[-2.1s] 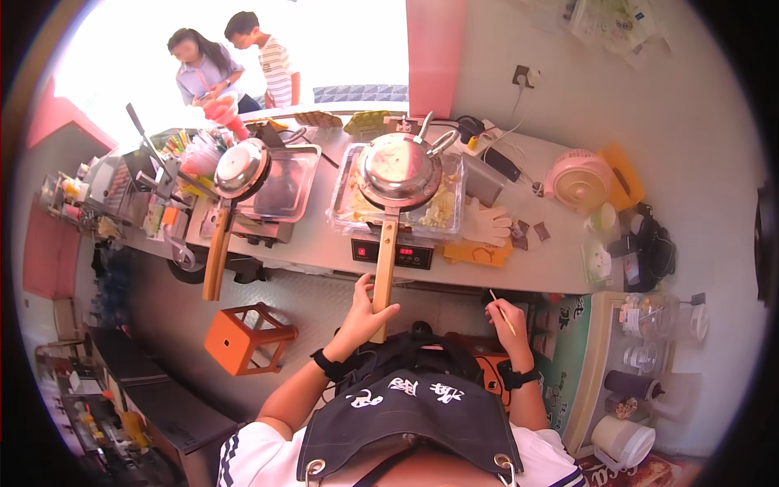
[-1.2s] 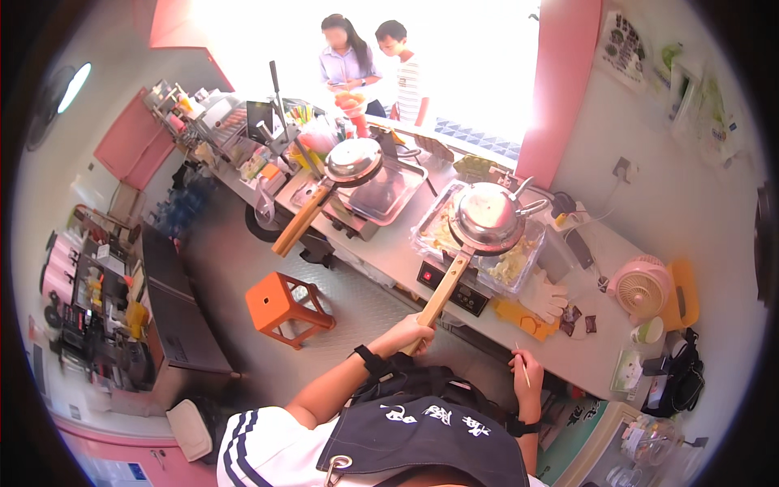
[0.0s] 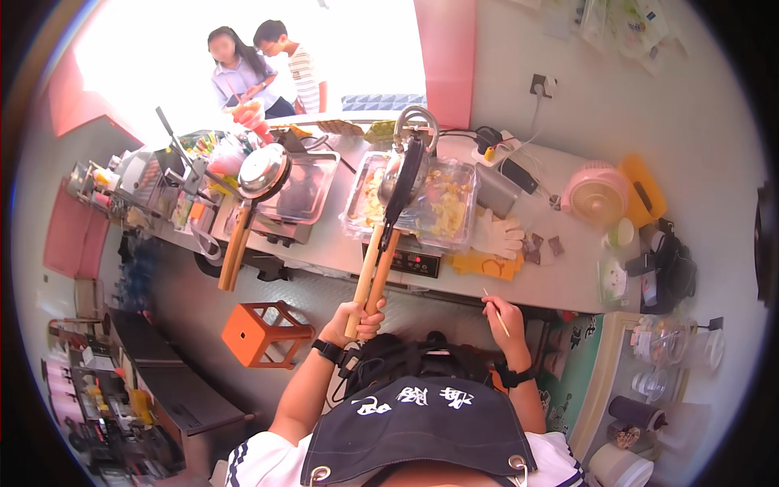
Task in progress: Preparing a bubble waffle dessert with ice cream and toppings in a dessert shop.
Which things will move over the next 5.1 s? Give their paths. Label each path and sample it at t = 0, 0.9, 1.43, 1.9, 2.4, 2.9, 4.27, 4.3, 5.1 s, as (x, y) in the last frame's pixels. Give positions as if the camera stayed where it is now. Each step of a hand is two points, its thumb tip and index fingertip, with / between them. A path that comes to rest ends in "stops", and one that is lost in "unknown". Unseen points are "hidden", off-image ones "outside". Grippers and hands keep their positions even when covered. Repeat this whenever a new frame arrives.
left hand: (363, 312)/(376, 303) (390, 317)/(391, 305) (239, 157)/(255, 155) (178, 146)/(194, 138) (310, 227)/(313, 200) (394, 323)/(372, 285) (381, 319)/(371, 280) stops
right hand: (491, 302)/(486, 298) (484, 300)/(480, 296) (494, 301)/(490, 300) (493, 310)/(490, 309) (487, 299)/(484, 299) (497, 304)/(495, 302) (500, 313)/(498, 310) (500, 313)/(498, 310) (489, 310)/(492, 309)

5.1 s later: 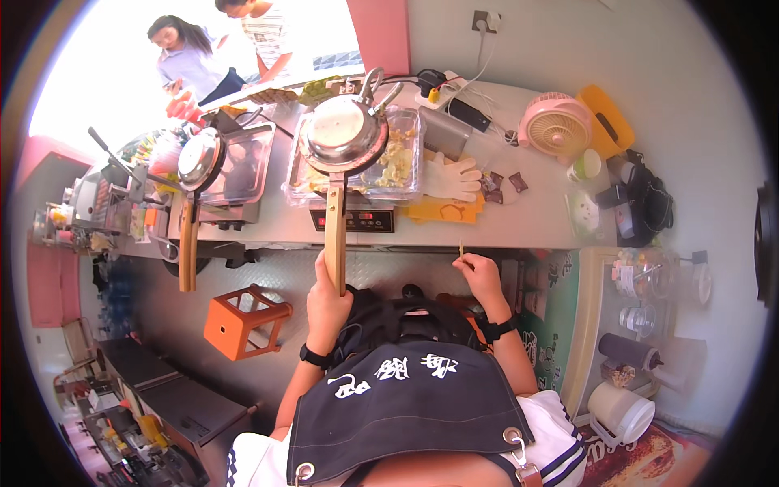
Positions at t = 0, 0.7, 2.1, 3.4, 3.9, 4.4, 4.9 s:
thin wooden skewer: (461, 253) (322, 224) hidden hidden hidden hidden hidden
chocolate-stained measuring cup: hidden hidden hidden hidden (463, 463) (494, 388) (515, 332)
left hand: (343, 287)/(323, 249) (321, 251)/(332, 261) (347, 304)/(341, 306) (406, 382)/(410, 380) (419, 415)/(424, 414) (468, 397)/(473, 393) (489, 331)/(488, 334)
right hand: (457, 260)/(459, 259) (315, 245)/(315, 244) outside (484, 445)/(486, 444) (454, 459)/(453, 457) (470, 397)/(469, 393) (578, 420)/(581, 419)

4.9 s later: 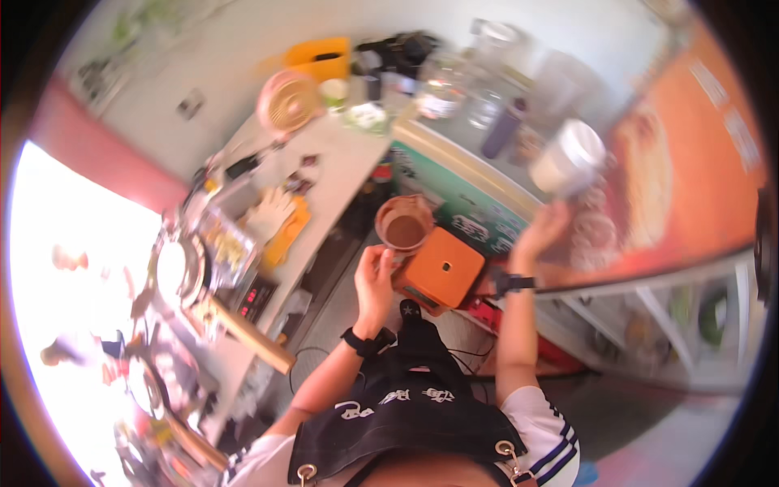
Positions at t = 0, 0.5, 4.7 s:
chocolate-stained measuring cup: (404, 226) (374, 240) (152, 398)
left hand: (388, 249)/(392, 251) (377, 274)/(354, 275) (96, 430)/(88, 292)
right hand: (546, 204)/(549, 202) (599, 163)/(595, 175) unknown

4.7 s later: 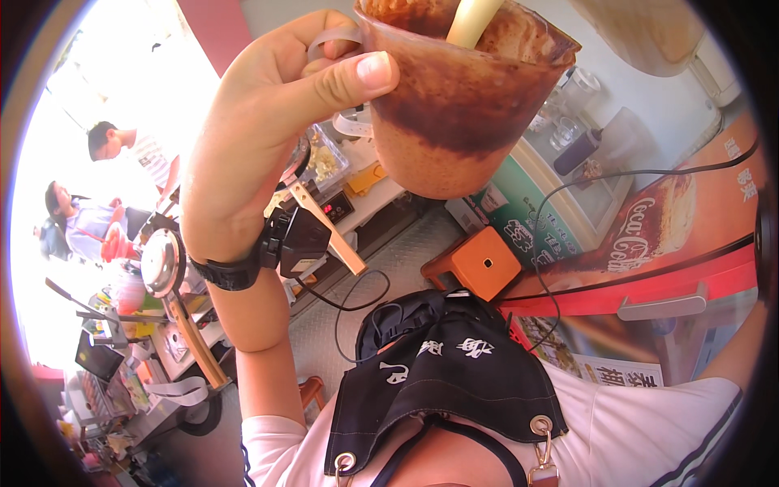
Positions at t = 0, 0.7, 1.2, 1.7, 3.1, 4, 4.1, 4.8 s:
chocolate-stained measuring cup: (456, 97) (463, 94) (513, 77) (558, 106) (269, 229) outside outside outside
batter pitcher with white lid: hidden hidden (615, 89) (586, 132) (621, 195) hidden hidden hidden
left hand: (381, 48)/(384, 23) (414, 65)/(397, 44) (452, 84)/(398, 98) (482, 111)/(456, 119) (260, 302)/(210, 285) outside outside outside

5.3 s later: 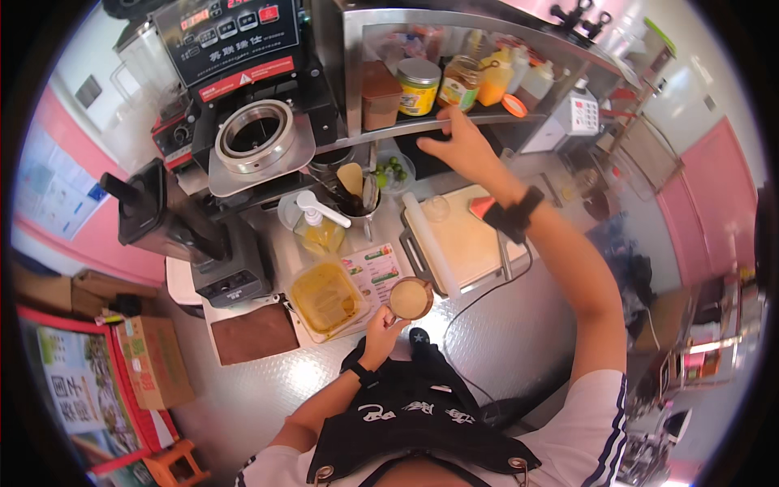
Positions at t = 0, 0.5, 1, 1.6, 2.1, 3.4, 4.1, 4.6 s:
chocolate-stained measuring cup: (410, 298) (389, 270) (389, 256) stops
clear cocoa powder container: (379, 103) (379, 108) (394, 112) (425, 291) (422, 304) (408, 315) stops
brown rectangular container lid: (379, 80) (372, 85) (394, 91) (438, 279) (438, 290) (419, 279) stops
left hand: (411, 319)/(390, 322) (397, 288)/(387, 298) (404, 280)/(371, 274) (401, 291)/(429, 273) (397, 302)/(421, 286) (371, 317)/(398, 303) (372, 315)/(398, 296) (368, 313)/(402, 296)
right hand: (421, 140)/(442, 115) (361, 96)/(374, 70) (398, 99)/(405, 75) (448, 328)/(453, 278) (448, 327)/(457, 291) (425, 293)/(430, 291) (403, 306)/(410, 302) (406, 315)/(398, 301)

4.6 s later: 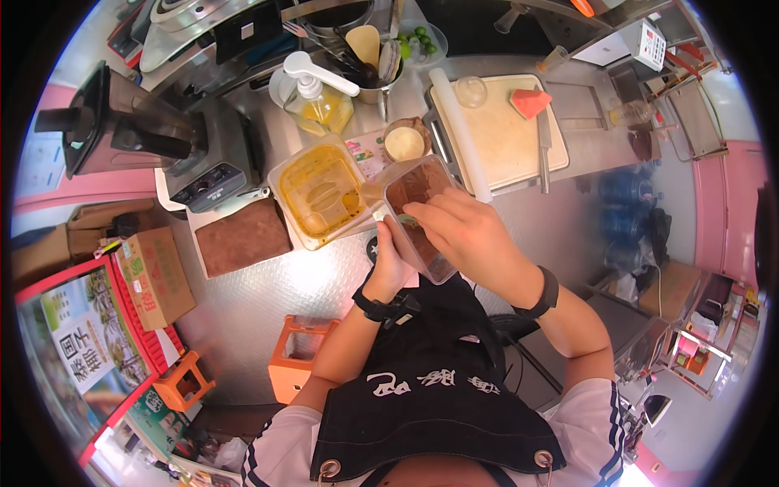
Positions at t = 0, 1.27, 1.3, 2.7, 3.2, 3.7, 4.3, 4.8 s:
clear cocoa powder container: (420, 219) (428, 212) (428, 211) (434, 215) (431, 211) (431, 212) (432, 212) (439, 213)
small green measuring scoop: (409, 219) (441, 217) (442, 211) (412, 134) (410, 137) (413, 131) (415, 133) (420, 124)
left hand: (373, 217)/(420, 196) (388, 214)/(423, 199) (387, 213)/(422, 197) (399, 234)/(418, 205) (397, 233)/(415, 203) unknown
right hand: (427, 227)/(417, 208) (452, 207)/(458, 207) (454, 200)/(459, 200) (436, 143)/(442, 147) (435, 148)/(443, 152) (434, 145)/(443, 152) (440, 146)/(444, 144) (444, 140)/(449, 140)

